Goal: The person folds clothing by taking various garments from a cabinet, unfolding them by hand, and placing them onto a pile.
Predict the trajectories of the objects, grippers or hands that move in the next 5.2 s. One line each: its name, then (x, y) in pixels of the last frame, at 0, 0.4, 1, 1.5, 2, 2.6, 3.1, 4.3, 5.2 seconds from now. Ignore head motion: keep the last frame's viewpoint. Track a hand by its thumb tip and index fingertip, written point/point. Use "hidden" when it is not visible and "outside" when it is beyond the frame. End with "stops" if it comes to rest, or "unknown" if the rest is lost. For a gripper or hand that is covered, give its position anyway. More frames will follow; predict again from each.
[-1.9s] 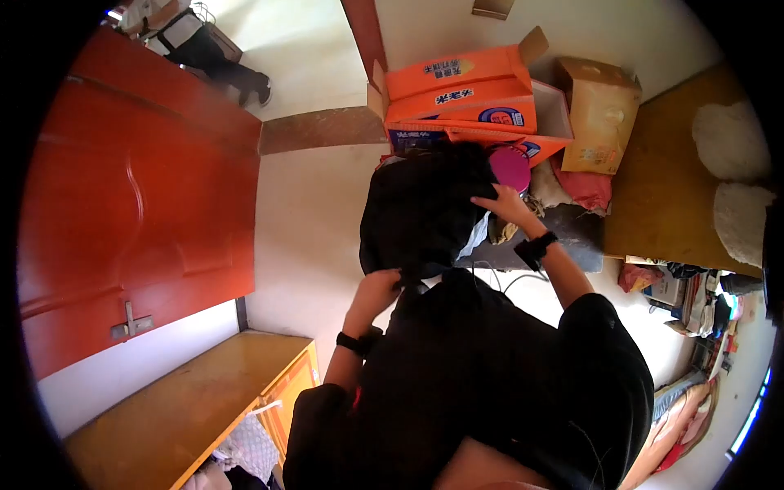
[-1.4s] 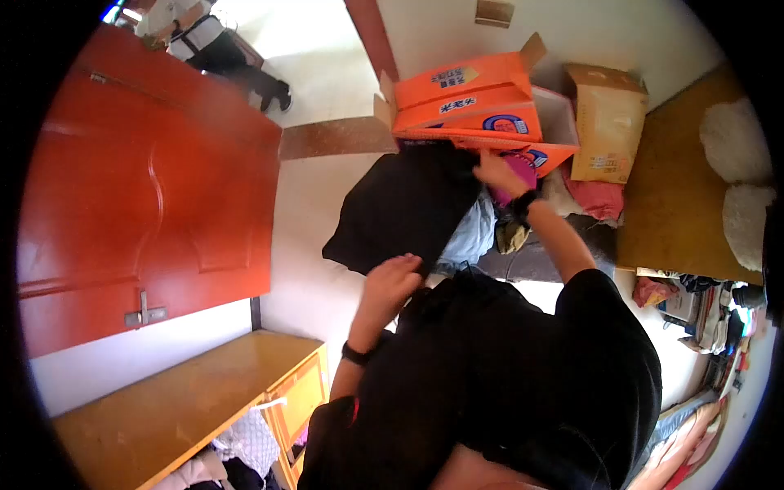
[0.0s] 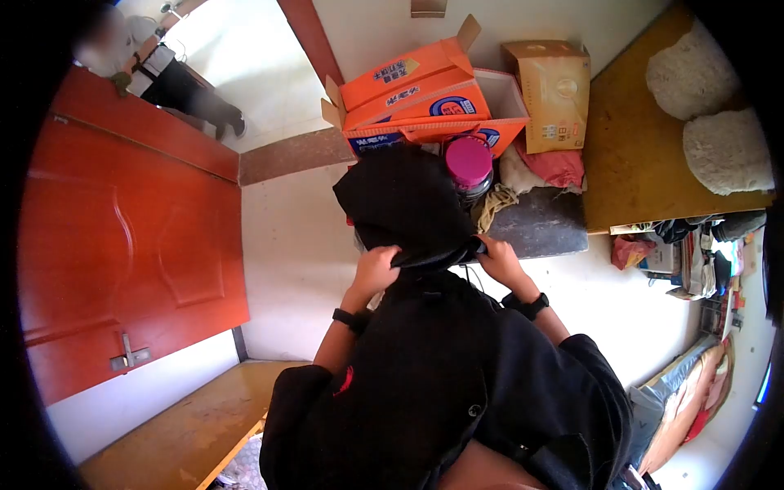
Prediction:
plain black garment: (404, 206) (416, 196) (395, 189) (386, 191) (382, 189) hidden hidden (390, 194) (390, 194)
left hand: (393, 263)/(397, 249) (369, 161)/(368, 150) (403, 231)/(388, 207) (390, 355)/(392, 356) (449, 387)/(447, 384) (438, 424)/(439, 421) (408, 451)/(410, 447) outside outside
right hand: (478, 253)/(473, 237) (465, 173)/(477, 154) (415, 208)/(411, 178) (403, 193)/(395, 167) (377, 233)/(370, 214) (344, 467)/(340, 466) outside outside outside

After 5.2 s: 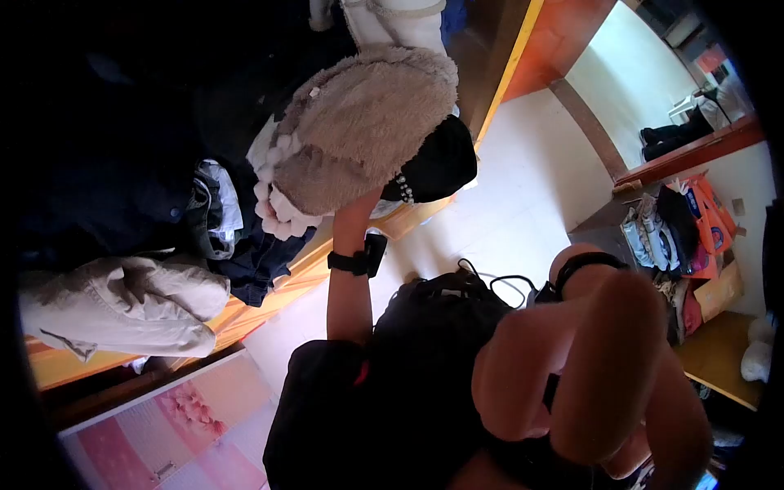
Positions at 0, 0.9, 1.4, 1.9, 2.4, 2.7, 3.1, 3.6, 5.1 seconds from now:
black garment with pearl trim: (435, 165) (426, 191) (386, 165) (445, 169) (536, 190) (543, 215) (592, 232) (647, 261) (687, 259)
brown fleece top with white trim: (358, 132) (355, 148) (320, 120) (324, 135) (328, 150) (317, 164) (317, 164) (317, 164) hidden
left hand: (392, 175)/(373, 151) (381, 192)/(361, 168) (258, 129)/(278, 124) (282, 123)/(277, 121) (364, 198)/(339, 179) (463, 224)/(452, 183) (575, 213)/(584, 196) (659, 212)/(672, 209) (709, 212)/(708, 216)
right hand: (508, 457)/(504, 471) (444, 215)/(439, 178) (417, 186)/(418, 126) (464, 192)/(489, 152) (562, 215)/(549, 194) (551, 242)/(548, 225) (633, 269)/(637, 250) (668, 279)/(671, 278) (715, 293)/(714, 292)

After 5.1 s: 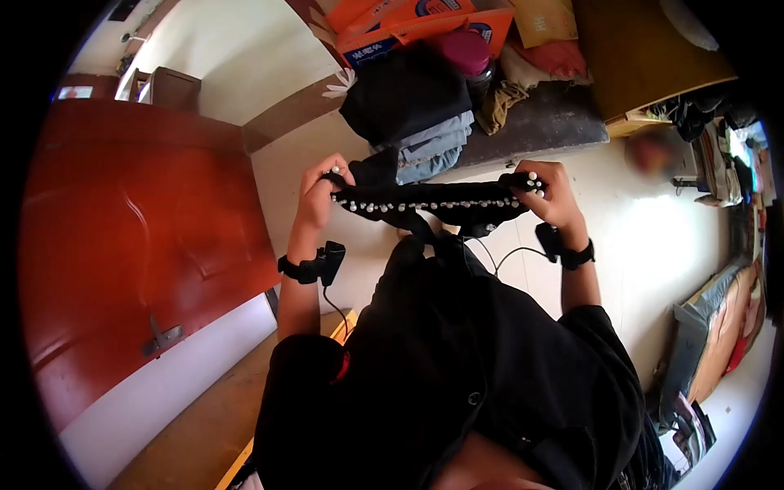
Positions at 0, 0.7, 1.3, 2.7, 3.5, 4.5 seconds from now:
black garment with pearl trim: (435, 205) (393, 201) (357, 223) (360, 103) (384, 110) (389, 81)
left hand: (331, 180)/(342, 182) (373, 204)/(377, 197) (316, 192)/(323, 187) (267, 73)/(278, 49) (386, 170)/(392, 168) (411, 141)/(397, 129)
right hand: (522, 192)/(522, 180) (376, 194)/(385, 175) (392, 204)/(392, 192) (359, 39)/(330, 4) (446, 175)/(439, 160) (410, 85)/(399, 62)

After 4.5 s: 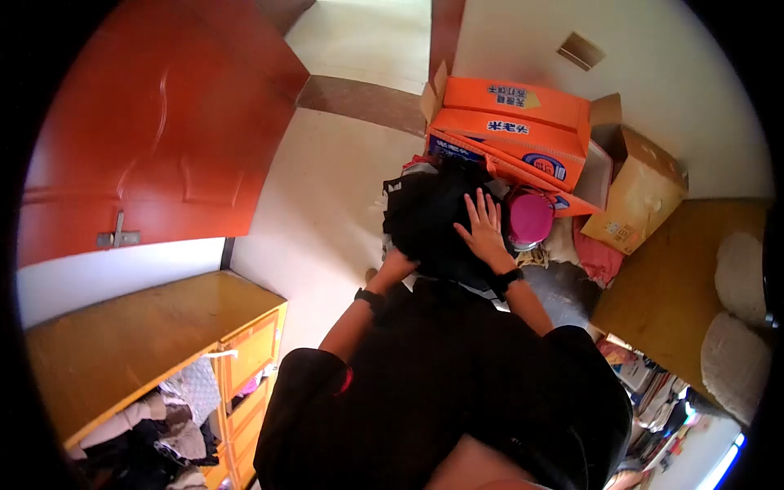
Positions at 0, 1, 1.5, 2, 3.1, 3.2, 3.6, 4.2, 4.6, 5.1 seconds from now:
black garment with pearl trim: (441, 223) (446, 189) (431, 190) hidden hidden hidden (459, 189) stops
brown fleece top with white trim: (181, 431) (181, 431) (181, 431) (181, 431) (192, 446) (192, 442) (205, 438) (211, 449) (220, 454) (219, 442)
left hand: (420, 262)/(418, 239) (352, 322)/(348, 317) (362, 384)/(363, 379) (357, 431)/(357, 428) (234, 449)/(237, 441) (220, 456)/(220, 445) (202, 449)/(202, 438) (231, 467)/(229, 459) (257, 486)/(248, 476) (264, 487)/(258, 474)
right hand: (457, 224)/(467, 196) (428, 211)/(429, 172) (363, 225)/(360, 202) (294, 387)/(291, 380) (211, 468)/(203, 462) (216, 468)/(210, 462) (225, 480)/(213, 464) outside/(248, 487) (260, 480)/(246, 468) (247, 458)/(247, 454)

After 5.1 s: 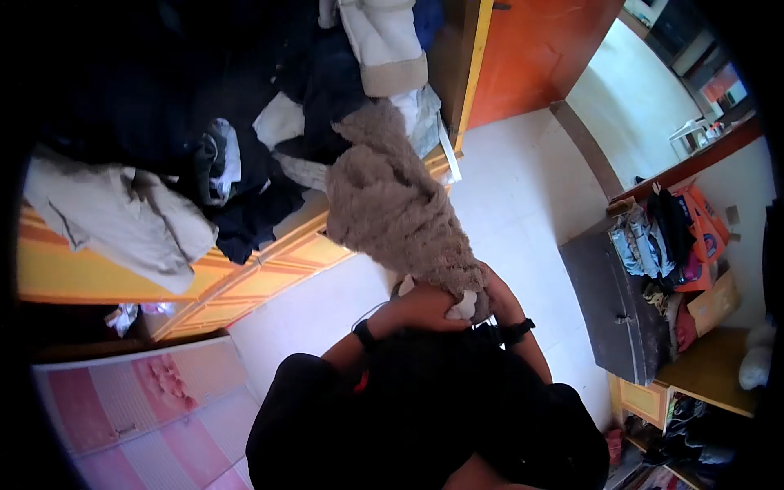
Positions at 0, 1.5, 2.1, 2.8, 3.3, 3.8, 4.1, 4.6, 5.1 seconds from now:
brown fleece top with white trim: (394, 211) (574, 315) (611, 327) (678, 244) (707, 256) (712, 231) (696, 217) (715, 220) (714, 230)
left hand: (462, 326)/(456, 299) (535, 320)/(564, 302) (627, 313)/(628, 297) (670, 269)/(682, 257) (703, 218)/(710, 218) (733, 212)/(735, 213) (743, 203)/(744, 203) (729, 157)/(721, 152) (744, 172)/(747, 179)
right hand: (462, 261)/(445, 260) (611, 330)/(609, 306) (621, 364)/(621, 355) (699, 247)/(701, 249) (728, 278)/(731, 285) (683, 253)/(701, 257) (679, 244)/(680, 241) (740, 278)/(744, 275) (704, 248)/(718, 249)

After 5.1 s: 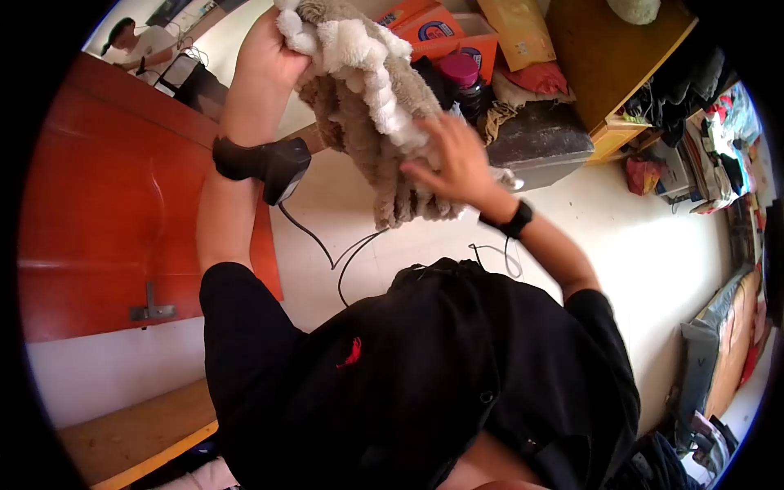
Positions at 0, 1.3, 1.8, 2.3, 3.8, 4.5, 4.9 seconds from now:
brown fleece top with white trim: (386, 116) (471, 184) (460, 194) (433, 131) (433, 98) (408, 113) (394, 48)
left hand: (268, 8)/outside (446, 161)/(455, 139) (475, 142)/(491, 126) (294, 84)/(285, 70) (277, 27)/(261, 17) (292, 142)/(295, 131) (283, 6)/(247, 9)
right hand: (418, 157)/(424, 120) (462, 144)/(449, 114) (498, 217)/(498, 204) (559, 97)/(558, 76) (559, 33)/(552, 26) (532, 87)/(517, 75) outside

